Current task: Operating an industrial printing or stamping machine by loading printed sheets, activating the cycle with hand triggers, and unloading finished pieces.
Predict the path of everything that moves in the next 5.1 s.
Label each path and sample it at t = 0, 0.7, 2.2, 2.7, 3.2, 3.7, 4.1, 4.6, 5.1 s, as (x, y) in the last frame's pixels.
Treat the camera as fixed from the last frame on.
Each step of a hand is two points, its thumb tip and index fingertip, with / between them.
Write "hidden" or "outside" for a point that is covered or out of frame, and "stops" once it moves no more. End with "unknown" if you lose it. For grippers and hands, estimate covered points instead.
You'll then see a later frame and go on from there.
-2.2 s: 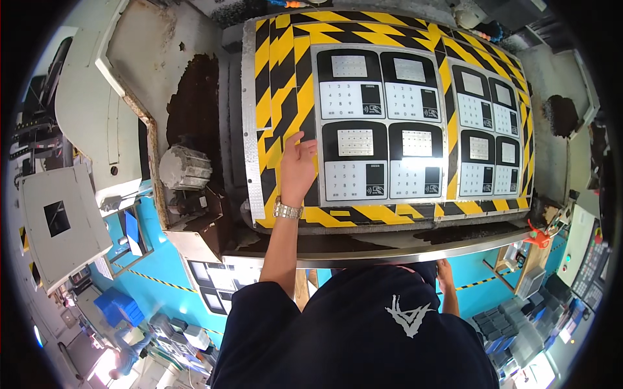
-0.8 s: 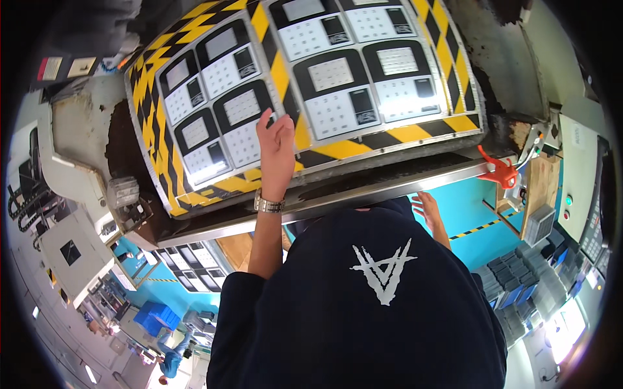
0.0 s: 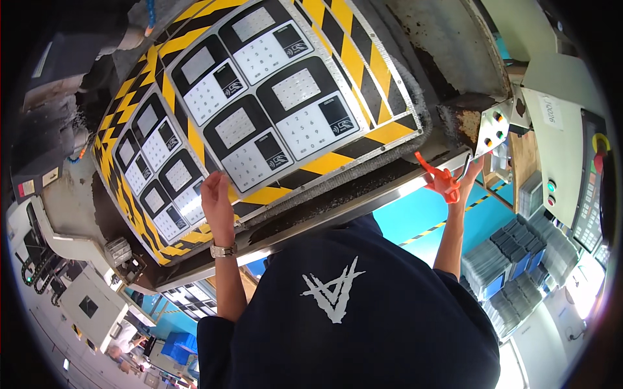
orange air blow gun: (443, 183) (443, 183) (443, 183) (443, 183) (443, 183) (410, 214) (381, 260) (313, 354) (284, 347)
left hand: (222, 180)/(218, 174) (237, 200)/(232, 190) (223, 221)/(230, 224) (221, 228)/(229, 226) (245, 270)/(246, 266) (247, 312)/(244, 299) (253, 303)/(250, 294) (338, 283)/(341, 281) (365, 288)/(366, 286)
right hand: (458, 155)/(479, 148) (474, 128)/(498, 126) (420, 124)/(444, 113) (363, 145)/(377, 122) (402, 155)/(413, 134) (410, 193)/(416, 176) (387, 234)/(384, 210) (320, 333)/(322, 324) (286, 333)/(285, 324)

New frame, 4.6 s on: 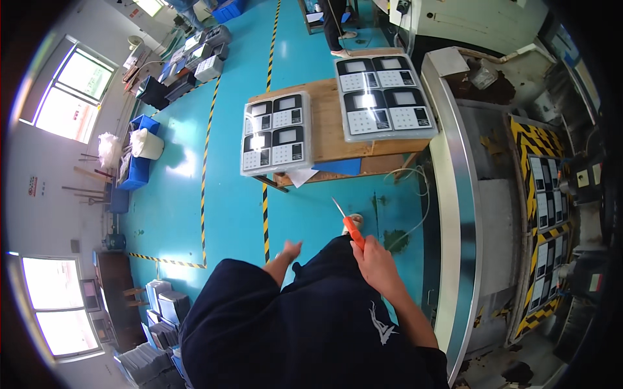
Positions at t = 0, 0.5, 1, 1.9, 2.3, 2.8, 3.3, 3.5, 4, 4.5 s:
orange air blow gun: (352, 230) (297, 145) (273, 124) (361, 129) (375, 143) (475, 335) (468, 342) stops
left hand: (302, 238)/(297, 239) (278, 265)/(273, 263) (236, 208)/(233, 208) (227, 211)/(227, 213) (246, 202)/(248, 203) (274, 215)/(274, 215) (327, 209)/(325, 209) (330, 205)/(328, 205) (346, 274)/(345, 270) (290, 281)/(295, 274)
right hand: (354, 243)/(366, 249) (303, 156)/(316, 161) (276, 132)/(286, 142) (364, 139)/(368, 154) (375, 150)/(374, 171) (475, 326)/(470, 333) (352, 293)/(354, 292) (285, 288)/(282, 292) (262, 292)/(258, 286) (207, 311)/(208, 308)

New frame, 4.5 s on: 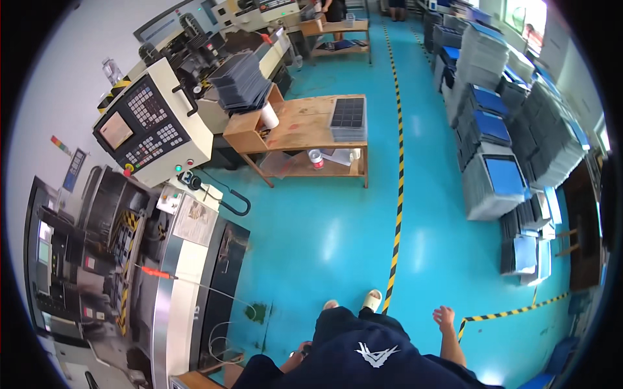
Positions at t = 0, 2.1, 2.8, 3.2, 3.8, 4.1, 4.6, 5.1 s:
left hand: (317, 340)/(315, 342) (319, 132)/(314, 139) (327, 79)/(327, 81) outside outside (295, 38)/(294, 40) (350, 101)/(353, 103) (365, 100)/(366, 103)
right hand: (441, 306)/(441, 307) (446, 128)/(446, 131) (426, 118)/(427, 122) (399, 67)/(399, 71) (356, 72)/(358, 75) (329, 69)/(330, 72) (267, 48)/(266, 47) (258, 42)/(257, 43)

